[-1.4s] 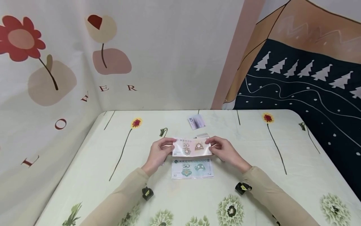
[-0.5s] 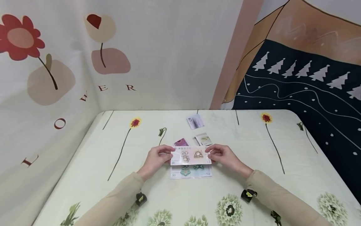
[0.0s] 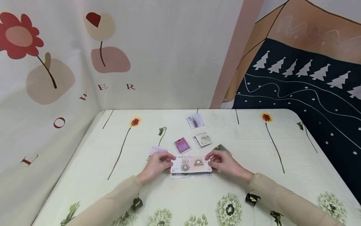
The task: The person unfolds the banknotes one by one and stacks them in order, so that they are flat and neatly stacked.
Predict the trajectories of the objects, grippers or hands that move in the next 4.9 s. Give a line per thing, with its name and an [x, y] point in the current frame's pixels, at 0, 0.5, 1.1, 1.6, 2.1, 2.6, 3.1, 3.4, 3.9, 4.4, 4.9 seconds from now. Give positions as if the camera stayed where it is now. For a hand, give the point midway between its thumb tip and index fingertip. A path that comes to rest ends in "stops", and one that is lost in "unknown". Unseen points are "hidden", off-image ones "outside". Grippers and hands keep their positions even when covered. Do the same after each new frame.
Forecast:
left hand: [169, 163] [169, 165] [169, 166] [169, 166] [170, 166] [170, 161] [165, 146] [168, 142] [177, 134] [176, 126] [177, 122]
right hand: [202, 163] [201, 165] [201, 164] [201, 164] [201, 164] [204, 157] [211, 145] [212, 140] [207, 132] [203, 124] [197, 121]

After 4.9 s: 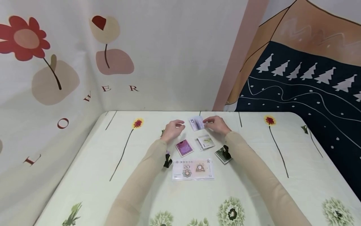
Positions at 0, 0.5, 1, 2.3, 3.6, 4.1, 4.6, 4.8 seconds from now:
left hand: [179, 124] [183, 120] [188, 119] [189, 119] [187, 124] [175, 123] stops
right hand: [200, 123] [200, 125] [200, 125] [194, 119] [204, 122] [208, 122] [210, 124] [211, 124]

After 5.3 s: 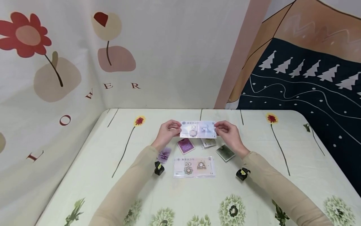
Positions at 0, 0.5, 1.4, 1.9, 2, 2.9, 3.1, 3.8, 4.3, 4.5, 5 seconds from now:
blue 10 banknote: [198, 129] [197, 136] [194, 152] [192, 162] [192, 163] [192, 163] [191, 164] [193, 165] [192, 166] [191, 167] [195, 167]
left hand: [176, 128] [175, 135] [173, 151] [172, 163] [171, 164] [173, 165] [173, 165] [173, 166] [172, 164] [172, 164] [162, 156]
right hand: [211, 128] [210, 134] [208, 150] [206, 160] [206, 162] [203, 164] [203, 164] [203, 164] [204, 165] [204, 164] [200, 160]

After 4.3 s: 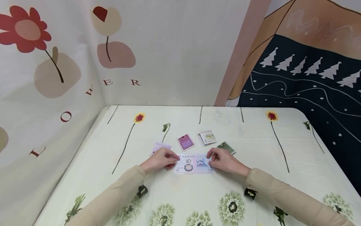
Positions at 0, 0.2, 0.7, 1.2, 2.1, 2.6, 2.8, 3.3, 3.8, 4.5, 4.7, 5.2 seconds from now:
purple 5 banknote: [160, 148] [160, 148] [160, 148] [160, 148] [160, 148] [159, 153] [159, 153] [160, 153] [161, 150] [169, 146] [171, 146] [181, 149]
left hand: [172, 161] [172, 161] [162, 153] [153, 149] [146, 147] [147, 148] [147, 148] [150, 148] [151, 145] [159, 140] [162, 140] [175, 143]
right hand: [204, 162] [204, 161] [200, 157] [192, 157] [169, 155] [161, 152] [162, 152] [161, 153] [160, 152] [165, 146] [168, 145] [176, 142]

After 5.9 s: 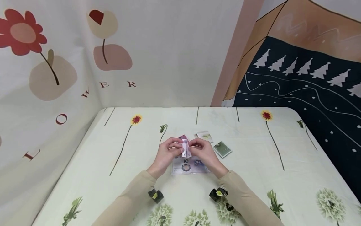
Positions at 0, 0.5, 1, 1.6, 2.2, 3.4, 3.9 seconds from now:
purple 5 banknote: [186, 148] [191, 151] [192, 151] [191, 150] [192, 157] [192, 163] [191, 164]
left hand: [178, 147] [180, 147] [174, 148] [169, 148] [170, 157] [171, 164] [171, 163]
right hand: [184, 147] [193, 145] [200, 146] [204, 148] [203, 153] [202, 159] [201, 161]

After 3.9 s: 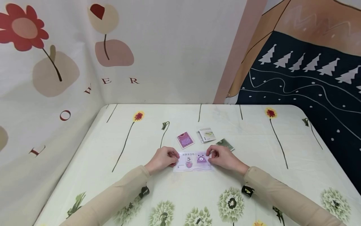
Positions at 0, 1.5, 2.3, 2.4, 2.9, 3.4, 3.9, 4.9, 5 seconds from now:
left hand: [173, 160] [186, 139] [195, 136] [196, 136] [198, 134] [200, 131] [197, 133] [185, 136] [184, 137]
right hand: [203, 159] [205, 133] [207, 134] [207, 134] [207, 134] [202, 132] [200, 134] [213, 136] [215, 136]

